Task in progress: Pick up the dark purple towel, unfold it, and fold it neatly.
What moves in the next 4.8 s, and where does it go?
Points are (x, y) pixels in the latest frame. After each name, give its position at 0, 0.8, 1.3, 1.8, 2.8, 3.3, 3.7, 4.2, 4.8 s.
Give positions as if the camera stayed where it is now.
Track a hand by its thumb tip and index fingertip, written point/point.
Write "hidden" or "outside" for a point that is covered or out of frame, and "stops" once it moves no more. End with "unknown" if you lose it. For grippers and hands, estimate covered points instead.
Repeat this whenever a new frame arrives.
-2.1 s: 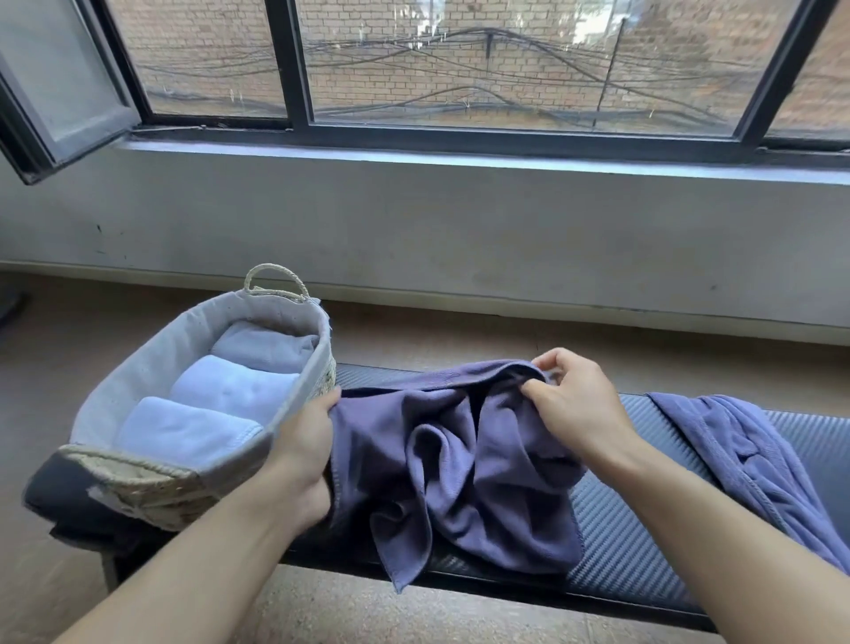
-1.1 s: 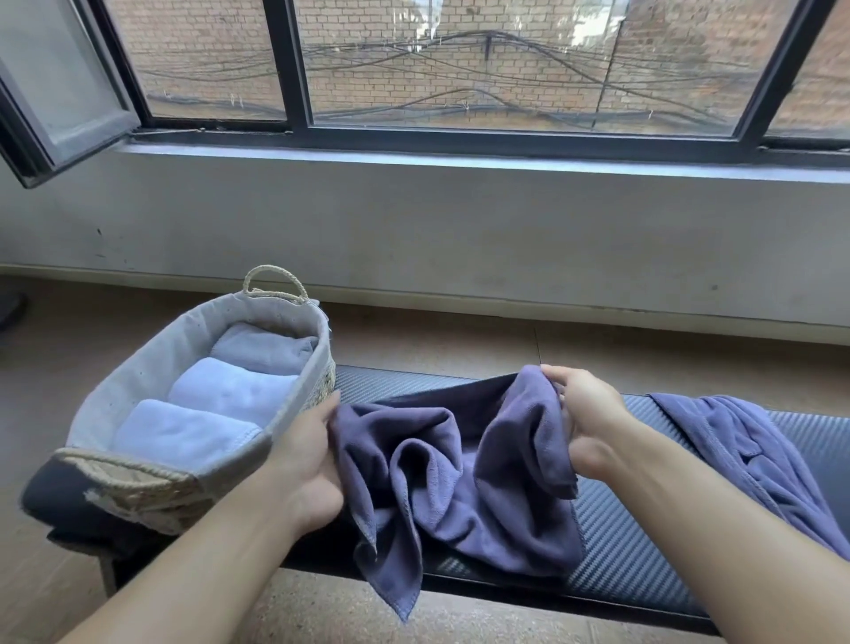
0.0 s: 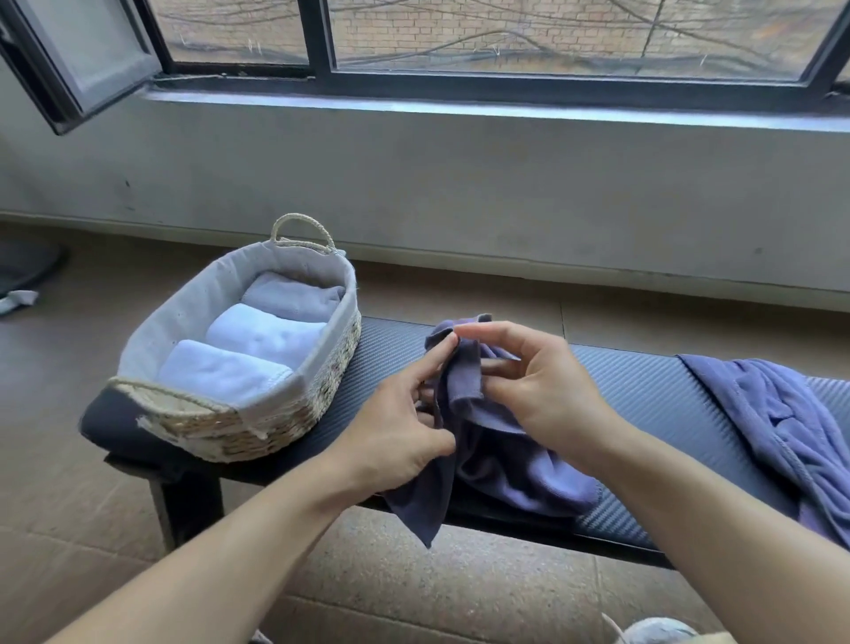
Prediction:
dark purple towel: (478, 445) (478, 448) (488, 447) (486, 444) (459, 510) (415, 483) (450, 494) (508, 566) (503, 468)
left hand: (451, 443)/(460, 334) (445, 365)/(446, 364) (439, 393)/(469, 381) (455, 394)/(458, 402) (412, 518)/(402, 521) (341, 385)/(343, 398) (351, 397)/(351, 404) (395, 486)/(396, 494) (383, 383)/(373, 374)
right hand: (488, 389)/(454, 339) (448, 376)/(453, 371) (447, 380)/(461, 377) (455, 356)/(474, 352) (515, 375)/(505, 377) (558, 425)/(564, 423) (635, 435)/(627, 417) (661, 487)/(659, 487) (640, 387)/(642, 404)

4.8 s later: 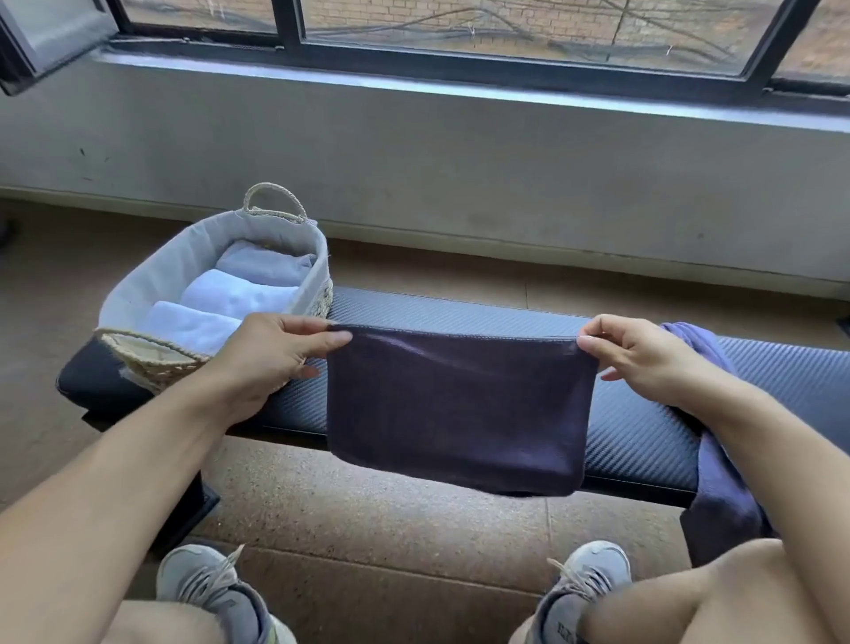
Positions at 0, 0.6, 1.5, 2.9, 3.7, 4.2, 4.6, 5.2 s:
dark purple towel: (458, 409) (463, 417) (455, 438) (448, 410) (449, 384) (442, 385) (442, 383) (441, 377)
left hand: (352, 335)/(343, 329) (355, 352)/(349, 349) (360, 367)/(345, 359) (351, 331)/(353, 321) (381, 323)/(376, 299) (421, 359)/(405, 321) (423, 359)/(405, 319) (520, 455)/(512, 391)
right hand: (577, 340)/(578, 354) (574, 344)/(556, 335) (557, 363)/(551, 359) (548, 325)/(553, 331) (517, 320)/(522, 298) (450, 360)/(468, 325) (451, 363)/(468, 328) (527, 429)/(550, 432)

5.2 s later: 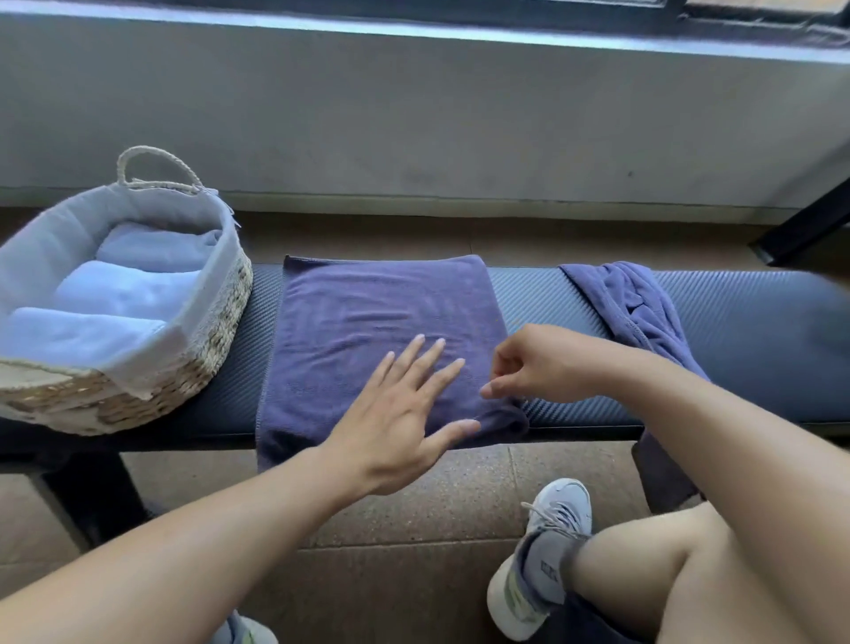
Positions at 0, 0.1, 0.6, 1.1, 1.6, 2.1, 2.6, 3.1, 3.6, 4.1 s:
left hand: (475, 421)/(461, 355) (475, 456)/(463, 366) (466, 467)/(464, 365) (451, 464)/(463, 365) (456, 443)/(462, 367) (446, 426)/(462, 366) (426, 375)/(418, 374) (451, 401)/(427, 378) (441, 421)/(431, 386) (429, 405)/(406, 420)
right hand: (479, 393)/(503, 392) (494, 419)/(504, 407) (505, 411)/(515, 400) (507, 374)/(531, 380) (492, 361)/(494, 358) (506, 371)/(491, 364) (485, 383)/(468, 350) (470, 345)/(463, 342) (498, 371)/(500, 362) (516, 392)/(509, 361)

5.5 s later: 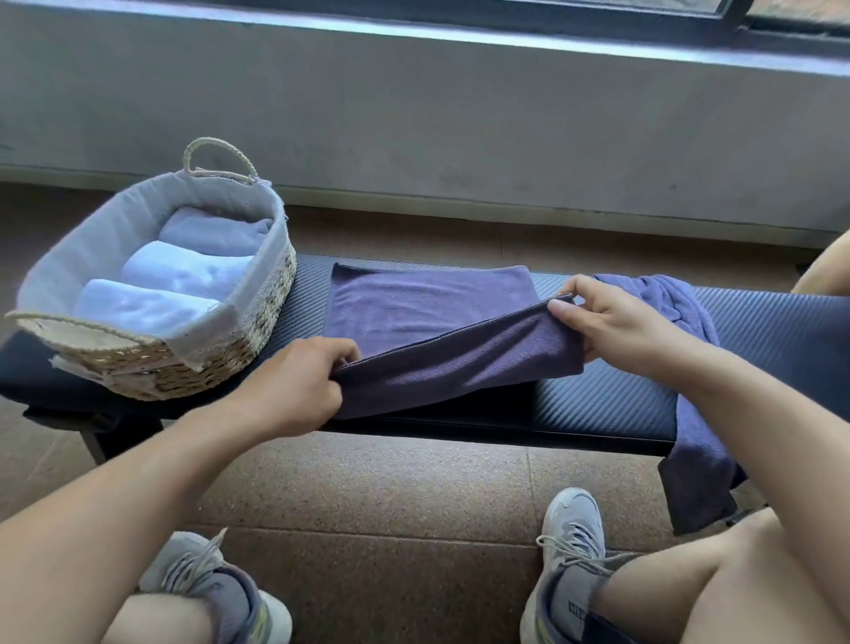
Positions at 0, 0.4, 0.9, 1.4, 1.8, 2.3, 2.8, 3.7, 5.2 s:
dark purple towel: (449, 343) (450, 388) (451, 371) (449, 372) (449, 369) (448, 366) (439, 372) (441, 384) (451, 361)
left hand: (318, 385)/(354, 383) (350, 384)/(358, 383) (359, 313)/(346, 327) (350, 310)/(332, 319) (340, 306)/(342, 315) (345, 306)/(342, 313) (394, 321)/(394, 326) (398, 344)/(413, 352) (345, 303)/(317, 305)
right hand: (544, 304)/(549, 318) (552, 370)/(559, 383) (547, 306)/(552, 316) (530, 312)/(538, 313) (529, 310)/(531, 313) (528, 305)/(534, 310) (439, 327)/(440, 300) (404, 357)/(413, 347) (524, 311)/(568, 298)

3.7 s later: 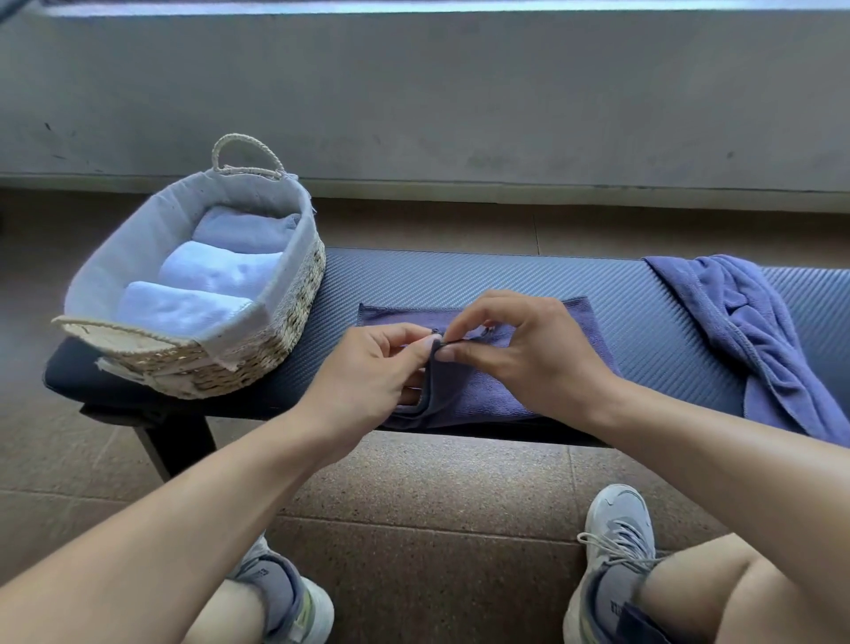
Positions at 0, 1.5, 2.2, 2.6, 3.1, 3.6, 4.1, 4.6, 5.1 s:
dark purple towel: (478, 382) (489, 358) (508, 492) (489, 369) (498, 362) (484, 360) (484, 361) (480, 363) (475, 362)
left hand: (432, 341)/(447, 349) (375, 300)/(346, 303) (351, 321)/(346, 325) (366, 291)/(374, 302) (370, 274)/(368, 293) (371, 275)/(369, 265) (394, 315)/(375, 248) (428, 342)/(383, 294) (445, 322)/(423, 278)
right hand: (438, 355)/(448, 344) (567, 301)/(617, 286) (659, 377)/(717, 328) (596, 309)/(598, 310) (595, 278)/(594, 276) (577, 269)/(576, 267) (562, 270)/(565, 250) (501, 318)/(520, 284) (476, 337)/(494, 286)

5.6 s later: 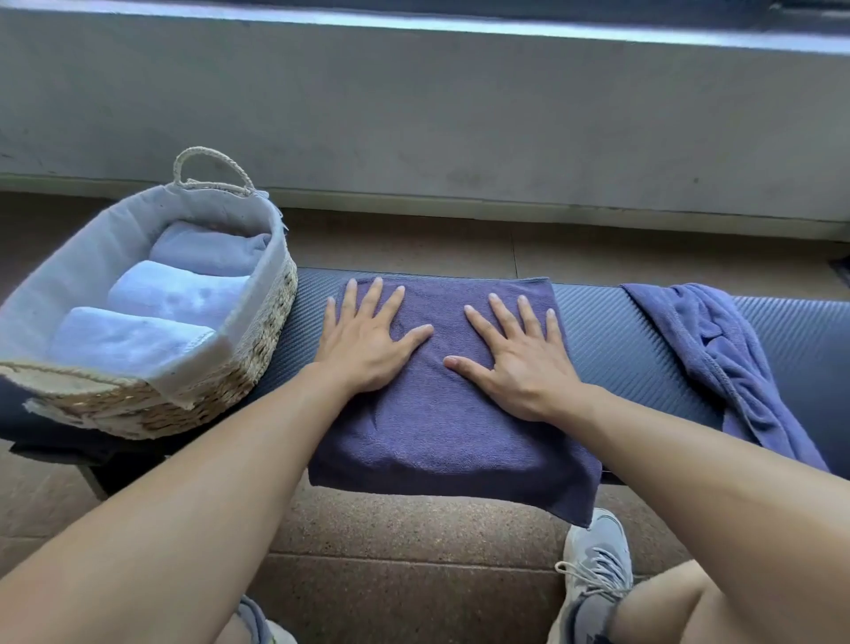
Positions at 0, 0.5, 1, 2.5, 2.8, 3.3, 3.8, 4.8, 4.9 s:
dark purple towel: (452, 389) (449, 386) (449, 389) (449, 375) (447, 370) (448, 364) (444, 356) (448, 368) (447, 367)
left hand: (430, 326)/(399, 285) (414, 305)/(391, 272) (410, 335)/(392, 299) (452, 486)/(484, 437) (469, 462)/(468, 437) (460, 395)/(448, 406) (452, 414)/(440, 415) (481, 408)/(467, 409) (483, 408)/(460, 415)
right hand: (450, 357)/(469, 303) (450, 352)/(470, 300) (435, 359)/(451, 303) (525, 439)/(545, 430) (510, 405)/(522, 398) (525, 470)/(495, 403) (540, 406)/(566, 387) (488, 484)/(489, 394) (484, 471)/(484, 396)

